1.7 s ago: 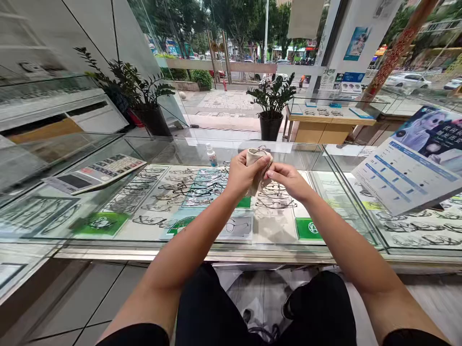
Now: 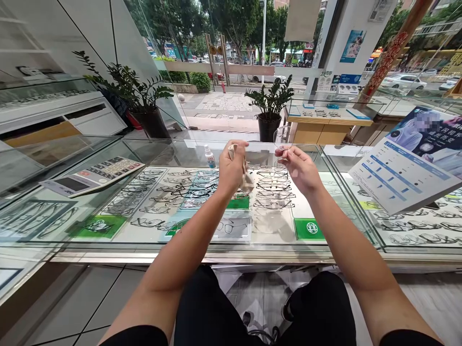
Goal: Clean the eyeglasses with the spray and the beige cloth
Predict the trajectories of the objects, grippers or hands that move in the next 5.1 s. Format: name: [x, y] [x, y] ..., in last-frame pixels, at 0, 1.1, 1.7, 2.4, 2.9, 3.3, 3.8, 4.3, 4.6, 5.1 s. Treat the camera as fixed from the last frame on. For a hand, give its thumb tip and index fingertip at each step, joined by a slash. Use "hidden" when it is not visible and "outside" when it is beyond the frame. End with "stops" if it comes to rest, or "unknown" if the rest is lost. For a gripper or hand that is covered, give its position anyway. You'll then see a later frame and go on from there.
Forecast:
thin metal-framed eyeglasses: [271, 156] [276, 158] [271, 79] [268, 79] [270, 82] [270, 86] [273, 87] [273, 87] [271, 86] [269, 86]
beige cleaning cloth: [242, 171] [243, 164] [214, 94] [207, 94] [209, 98] [212, 97] [218, 101] [219, 102] [217, 101] [213, 101]
left hand: [246, 141]/[247, 152] [270, 163]/[252, 141] [265, 94]/[222, 53] [254, 94]/[234, 69] [257, 103]/[235, 78] [262, 101]/[235, 75] [266, 107]/[238, 74] [264, 110]/[237, 75] [263, 104]/[237, 75] [262, 103]/[240, 82]
right hand: [286, 150]/[286, 159] [304, 147]/[293, 146] [290, 93]/[315, 38] [288, 101]/[300, 71] [291, 105]/[298, 74] [295, 107]/[297, 72] [297, 110]/[296, 79] [297, 111]/[297, 80] [300, 109]/[297, 78] [296, 107]/[295, 79]

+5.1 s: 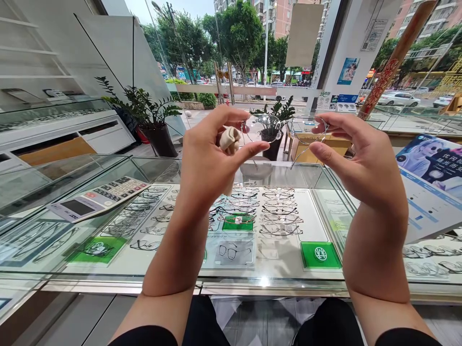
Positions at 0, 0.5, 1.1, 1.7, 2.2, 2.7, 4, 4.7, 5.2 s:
thin metal-framed eyeglasses: [283, 128] [280, 128] [275, 129] [274, 128] [274, 131] [273, 132] [276, 113] [284, 115] [287, 122]
beige cleaning cloth: [230, 142] [220, 144] [217, 143] [218, 144] [218, 146] [219, 144] [231, 139] [237, 144] [241, 144]
left hand: [277, 145]/[255, 123] [262, 144]/[246, 124] [266, 143]/[243, 124] [265, 145]/[244, 125] [260, 146]/[245, 129] [264, 142]/[243, 124] [267, 133]/[237, 94] [272, 135]/[242, 94] [279, 140]/[247, 99]
right hand: [310, 146]/[308, 119] [300, 149]/[303, 122] [298, 150]/[298, 127] [300, 151]/[298, 126] [294, 152]/[299, 125] [297, 152]/[299, 130] [302, 139]/[310, 96] [339, 114]/[328, 112] [337, 114]/[330, 114]

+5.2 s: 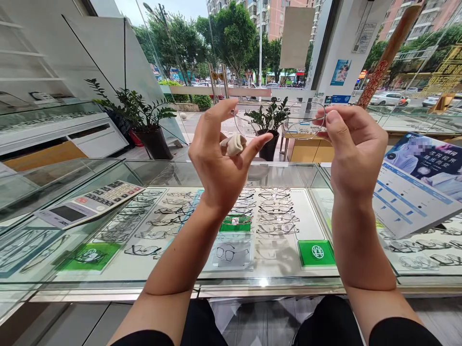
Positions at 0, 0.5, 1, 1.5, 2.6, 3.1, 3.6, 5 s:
thin metal-framed eyeglasses: [279, 123] [279, 123] [278, 122] [275, 136] [276, 144] [276, 142] [262, 129] [257, 193]
beige cleaning cloth: [235, 145] [236, 145] [237, 144] [246, 150] [245, 153] [247, 152] [248, 155] [226, 211]
left hand: [272, 141]/[239, 102] [266, 138]/[240, 100] [273, 138]/[246, 105] [277, 146]/[263, 116] [281, 152]/[260, 103] [274, 147]/[258, 110] [283, 141]/[273, 154] [256, 197]/[247, 206]
right hand: [326, 115]/[320, 115] [330, 120]/[324, 115] [321, 113]/[313, 114] [289, 138]/[286, 138] [283, 146]/[283, 150] [276, 143]/[277, 146] [271, 142]/[271, 150] [269, 197]/[270, 165]

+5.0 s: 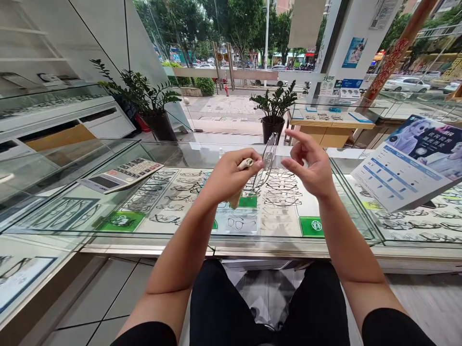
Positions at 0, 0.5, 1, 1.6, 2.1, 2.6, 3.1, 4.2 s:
thin metal-framed eyeglasses: [267, 160] [260, 190] [250, 190] [250, 188] [248, 182] [250, 177] [252, 178] [281, 165]
beige cleaning cloth: [242, 173] [232, 207] [233, 191] [243, 198] [239, 193] [241, 191] [243, 189] [265, 182]
left hand: [266, 162]/[258, 170] [268, 196]/[254, 200] [244, 195]/[242, 199] [237, 198]/[241, 202] [235, 195]/[239, 199] [239, 189]/[241, 192] [240, 186]/[242, 189] [284, 168]/[276, 172]
right hand: [277, 160]/[279, 136] [265, 189]/[265, 168] [294, 158]/[314, 174] [294, 163]/[312, 176] [292, 163]/[311, 177] [292, 163]/[311, 177] [290, 164]/[310, 178] [282, 170]/[284, 173]

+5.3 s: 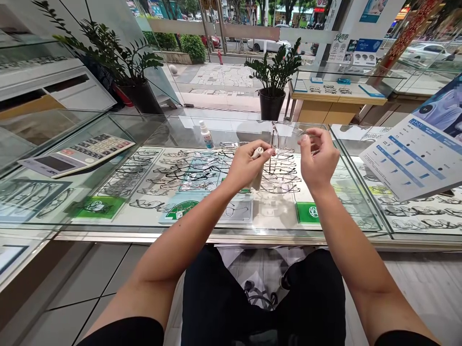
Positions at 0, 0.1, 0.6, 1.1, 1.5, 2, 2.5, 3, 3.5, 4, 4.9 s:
thin metal-framed eyeglasses: [274, 147] [275, 147] [283, 142] [271, 135] [275, 135] [278, 139] [294, 131] [295, 133] [296, 134] [296, 133] [274, 149]
beige cleaning cloth: [258, 165] [258, 165] [260, 167] [245, 157] [246, 156] [253, 161] [182, 160] [185, 166] [170, 168] stops
small spray bottle: [206, 136] [206, 136] [206, 136] [206, 136] [206, 136] [206, 136] [206, 136] [206, 136] [206, 136] [206, 130] [254, 145]
left hand: [276, 150]/[273, 156] [277, 150]/[274, 157] [280, 153]/[276, 159] [265, 136]/[262, 142] [272, 140]/[269, 145] [278, 147]/[275, 148] [199, 137]/[191, 126] [200, 158]/[195, 147] [216, 136]/[202, 128] [210, 136]/[209, 131] [260, 136]/[260, 149]
right hand: [303, 135]/[305, 133] [292, 141]/[309, 124] [289, 149]/[309, 124] [299, 154]/[299, 139] [278, 155]/[282, 142] [272, 157]/[269, 144] [287, 148]/[285, 141] [289, 146]/[286, 145] [289, 144]/[286, 146] [289, 144]/[286, 146] [274, 152]/[268, 160]

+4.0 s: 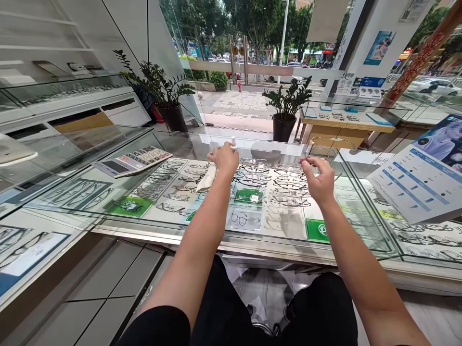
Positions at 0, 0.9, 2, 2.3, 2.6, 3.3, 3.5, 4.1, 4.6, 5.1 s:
thin metal-framed eyeglasses: [309, 154] [291, 166] [291, 165] [298, 163] [297, 163] [305, 157] [303, 158] [301, 158] [304, 158] [306, 156]
beige cleaning cloth: [206, 179] [206, 179] [206, 179] [206, 179] [206, 179] [206, 179] [206, 179] [206, 179] [213, 172] [212, 162]
small spray bottle: [233, 147] [276, 160] [275, 163] [281, 171] [281, 170] [202, 135] [190, 146] [193, 152] stops
left hand: [235, 152]/[234, 148] [280, 155]/[278, 165] [285, 159]/[277, 168] [294, 170]/[282, 176] [294, 169]/[280, 175] [208, 139]/[203, 134] [195, 151]/[191, 145] [202, 161]/[190, 150] [222, 168]/[213, 163] [212, 148]/[211, 151]
right hand: [303, 162]/[300, 163] [291, 168]/[285, 174] [292, 167]/[283, 172] [299, 161]/[290, 166] [298, 162]/[289, 166] [303, 159]/[296, 162] stops

